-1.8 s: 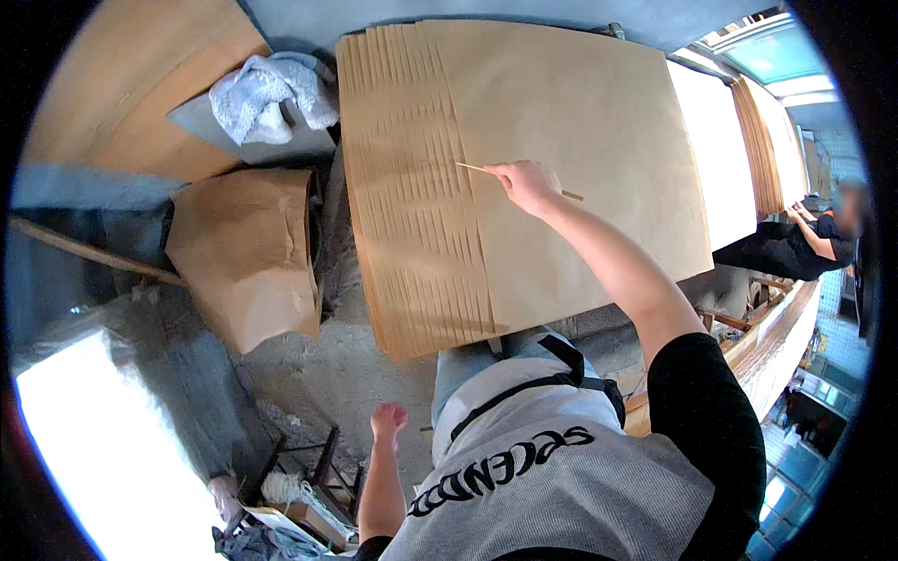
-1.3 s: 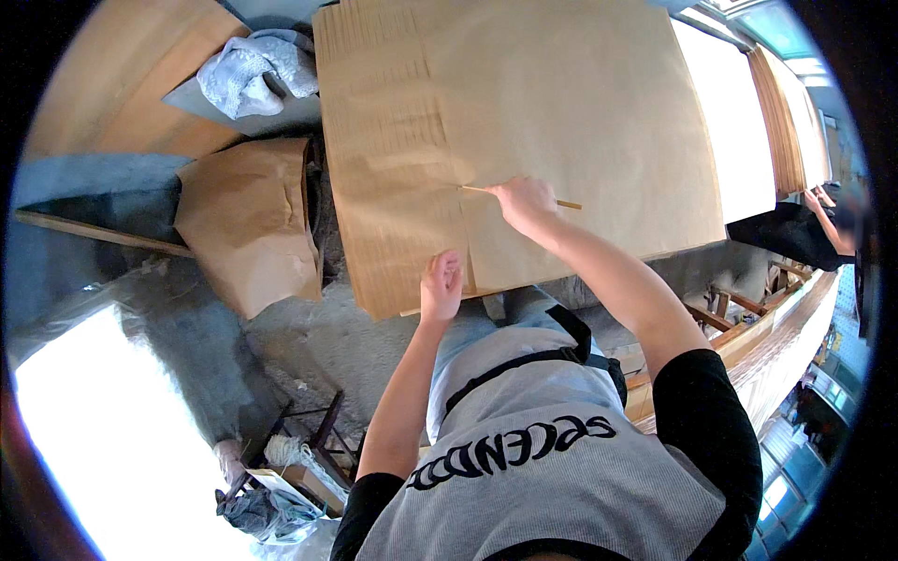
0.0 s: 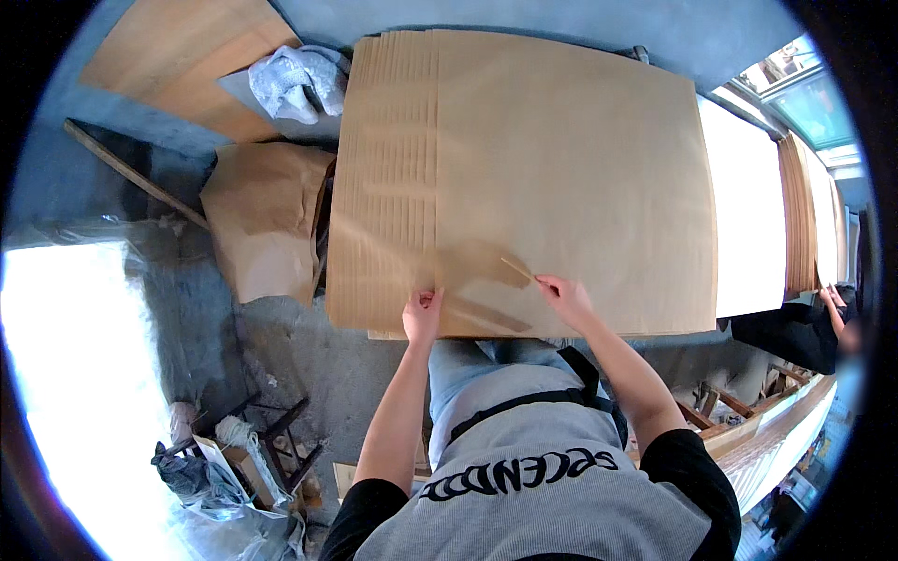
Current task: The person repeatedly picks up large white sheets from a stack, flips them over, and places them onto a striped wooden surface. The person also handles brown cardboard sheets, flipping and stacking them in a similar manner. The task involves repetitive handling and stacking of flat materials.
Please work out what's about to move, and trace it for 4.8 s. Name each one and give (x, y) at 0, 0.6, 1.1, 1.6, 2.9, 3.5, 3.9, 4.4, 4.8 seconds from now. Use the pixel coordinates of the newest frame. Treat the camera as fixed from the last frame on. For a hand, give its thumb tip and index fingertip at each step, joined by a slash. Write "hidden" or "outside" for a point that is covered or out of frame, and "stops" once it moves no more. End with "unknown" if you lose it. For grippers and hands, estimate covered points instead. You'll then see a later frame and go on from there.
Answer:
thin wooden stick: (542, 283) (537, 282) (485, 255) (530, 246) (623, 318) (624, 313) (620, 322) (620, 321) (621, 334)
bunch of brown paper sheets: (561, 182) (559, 170) (549, 192) (554, 201) (529, 188) (532, 193) (547, 202) (545, 191) (539, 178)
left hand: (440, 294)/(430, 297) (439, 292)/(433, 296) (406, 279)/(400, 275) (408, 271)/(408, 266) (414, 318)/(421, 323) (421, 296)/(421, 301) (432, 298)/(441, 301) (435, 300)/(442, 305) (448, 324)/(439, 308)
right hand: (543, 287)/(540, 280) (537, 284)/(535, 278) (478, 254)/(462, 249) (529, 250)/(526, 246) (611, 307)/(606, 317) (613, 299)/(611, 308) (612, 306)/(607, 315) (615, 303)/(608, 313) (607, 321)/(608, 320)

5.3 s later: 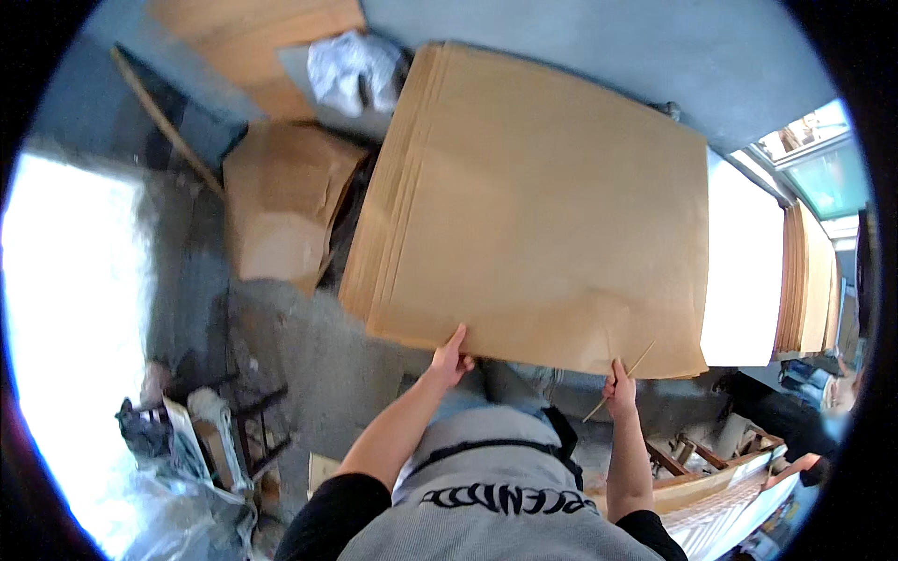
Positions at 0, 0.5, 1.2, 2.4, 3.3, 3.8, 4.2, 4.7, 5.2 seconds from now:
thin wooden stick: (619, 381) (621, 391) hidden (687, 369) (568, 359) (442, 339) (545, 332) (635, 321) (642, 362)
bunch of brown paper sheets: (547, 217) (537, 229) (579, 238) (561, 231) (542, 208) (681, 234) (635, 316) (616, 333) (579, 366)
large white sheet: (744, 266) (744, 266) (744, 266) (739, 279) (711, 288) (562, 229) (553, 198) (573, 209) (550, 232)
left hand: (463, 327)/(469, 335) (467, 332)/(473, 341) (424, 314)/(429, 323) (429, 343)/(432, 351) (473, 338)/(480, 342) (476, 340)/(480, 338) (464, 338)/(467, 338) (456, 341)/(462, 346) (449, 365)/(447, 364)
right hand: (620, 359)/(616, 371) (626, 374)/(618, 379) (602, 382)/(595, 384) (682, 364)/(680, 367) (632, 288)/(625, 284) (442, 348)/(447, 340) (580, 327)/(574, 330) (637, 299)/(632, 304) (651, 340)/(648, 341)

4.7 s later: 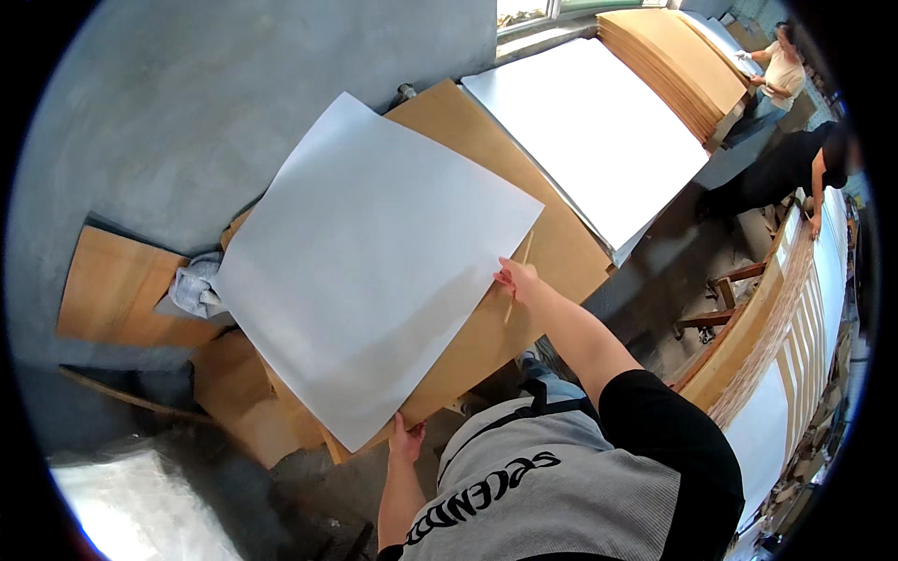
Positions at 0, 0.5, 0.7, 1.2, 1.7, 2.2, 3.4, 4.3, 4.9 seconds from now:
thin wooden stick: (519, 278) (566, 297) (583, 304) (589, 306) hidden hidden (596, 315) (596, 308) (587, 310)
bunch of brown paper sheets: (512, 302) (502, 355) (339, 411) (326, 386) (321, 380) (321, 409) (300, 379) (298, 375) (295, 366)
large white sheet: (376, 259) (358, 312) (366, 318) (367, 319) (366, 319) (389, 292) (433, 275) (434, 268) (439, 271)
left hand: (396, 413)/(408, 412) (404, 433)/(406, 433) (389, 433)/(396, 432) (375, 430)/(385, 430) (375, 432)/(385, 432) (370, 438)/(377, 438) (360, 438)/(370, 440) (359, 438)/(369, 440) (381, 424)/(393, 425)
right hand: (502, 261)/(505, 268) (554, 274)/(553, 277) (573, 281)/(571, 286) (583, 290)/(579, 297) (583, 293)/(581, 297) (571, 303)/(570, 305) (587, 297)/(586, 295) (588, 291)/(588, 295) (575, 299)/(576, 307)

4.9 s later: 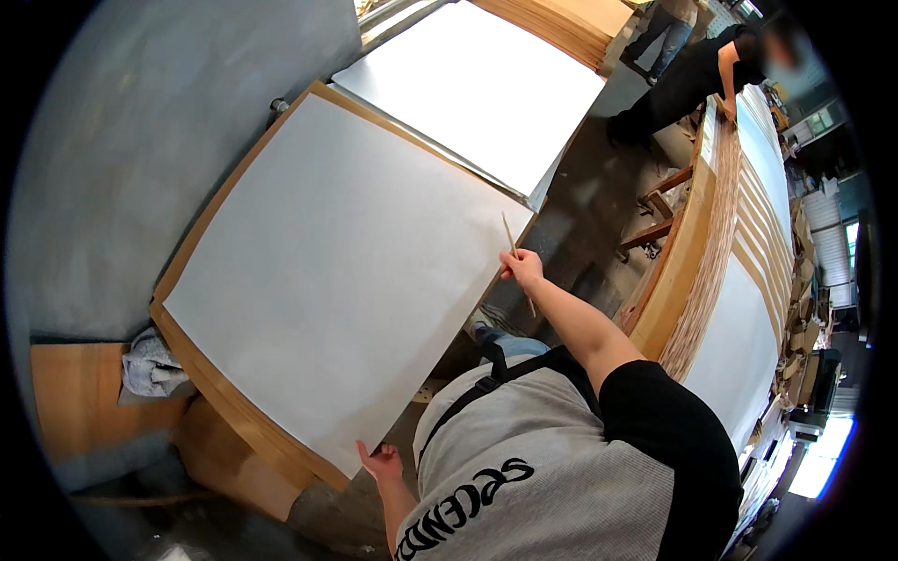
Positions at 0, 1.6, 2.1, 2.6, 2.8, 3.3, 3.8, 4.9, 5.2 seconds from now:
thin wooden stick: (518, 264) (775, 272) hidden outside outside (565, 488) (556, 491) (559, 498) (557, 500)
bunch of brown paper sheets: (253, 414) (589, 45) (819, 147) (790, 454) (810, 281) (749, 330) (743, 320) (736, 319) (735, 321)
large white sheet: (344, 273) (835, 191) hidden hidden (721, 436) (682, 417) (678, 421) (671, 423) (670, 423)
right hand: (502, 257)/(505, 264) (779, 240)/(773, 249) unknown

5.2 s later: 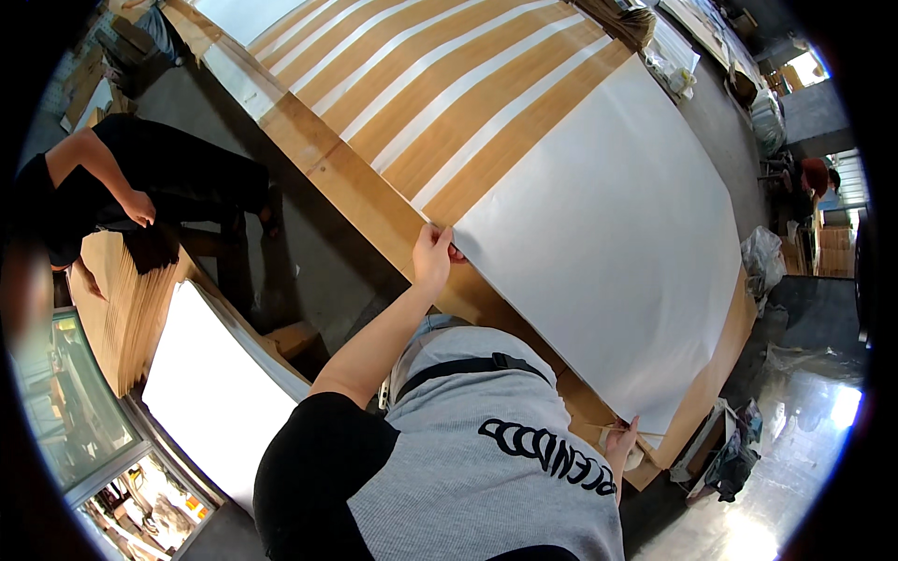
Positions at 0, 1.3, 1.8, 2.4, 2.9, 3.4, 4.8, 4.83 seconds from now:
thin wooden stick: (627, 431) (614, 427) (611, 423) (606, 438) (576, 454) (534, 521) outside outside
bunch of brown paper sheets: (523, 133) (515, 113) (529, 98) (533, 102) (580, 77) hidden hidden hidden
large white sheet: (617, 238) (603, 260) (611, 253) (619, 267) (650, 279) (650, 279) hidden hidden
left hand: (449, 228)/(448, 238) (437, 221)/(431, 227) (432, 213)/(432, 219) (426, 211)/(419, 221) (451, 250)/(443, 256) (573, 404)/(566, 401) (531, 547)/(519, 549) (531, 547)/(519, 549)
right hand: (638, 417)/(632, 412) (628, 415)/(623, 411) (623, 413)/(618, 407) (610, 437)/(601, 436) (581, 457)/(574, 457) (536, 523)/(533, 519) outside outside

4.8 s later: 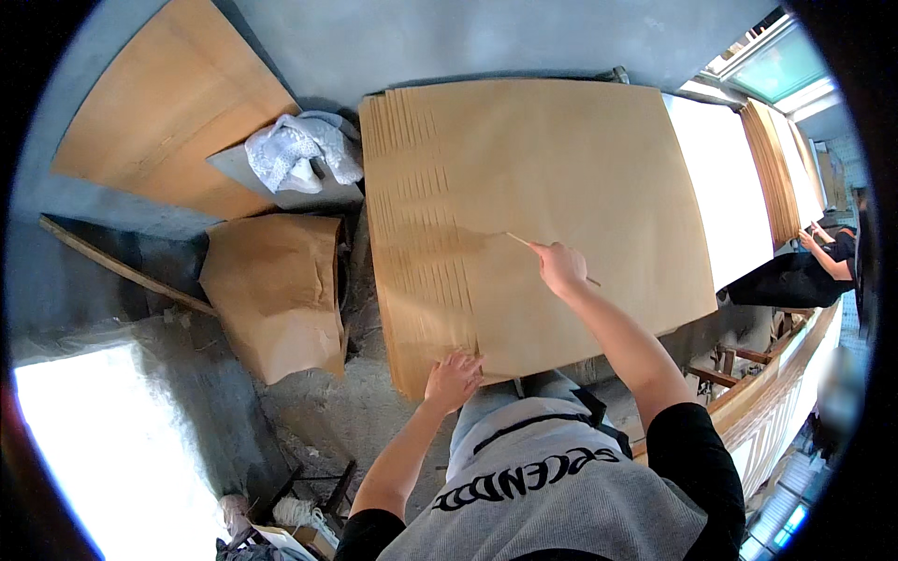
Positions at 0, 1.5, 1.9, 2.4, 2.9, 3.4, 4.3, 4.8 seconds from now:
thin wooden stick: (553, 258) (568, 315) (618, 331) (685, 319) (696, 327) (690, 323) (678, 316) (670, 325)
bunch of brown paper sheets: (568, 217) (573, 240) (577, 262) (602, 269) (652, 288) (656, 263) (625, 234) (610, 253)
left hand: (481, 381)/(482, 358) (449, 316)/(447, 313) (468, 331)/(466, 327) (547, 357)/(547, 356) (524, 371)/(529, 374) (533, 367)/(536, 371) (520, 365)/(523, 365) (566, 367)/(574, 367)
right hand: (545, 261)/(532, 250) (557, 315)/(545, 304) (617, 333)/(613, 321) (685, 322)/(684, 315) (692, 324)/(686, 317) (684, 341)/(685, 344) (666, 319)/(665, 330) (663, 310)/(667, 324)

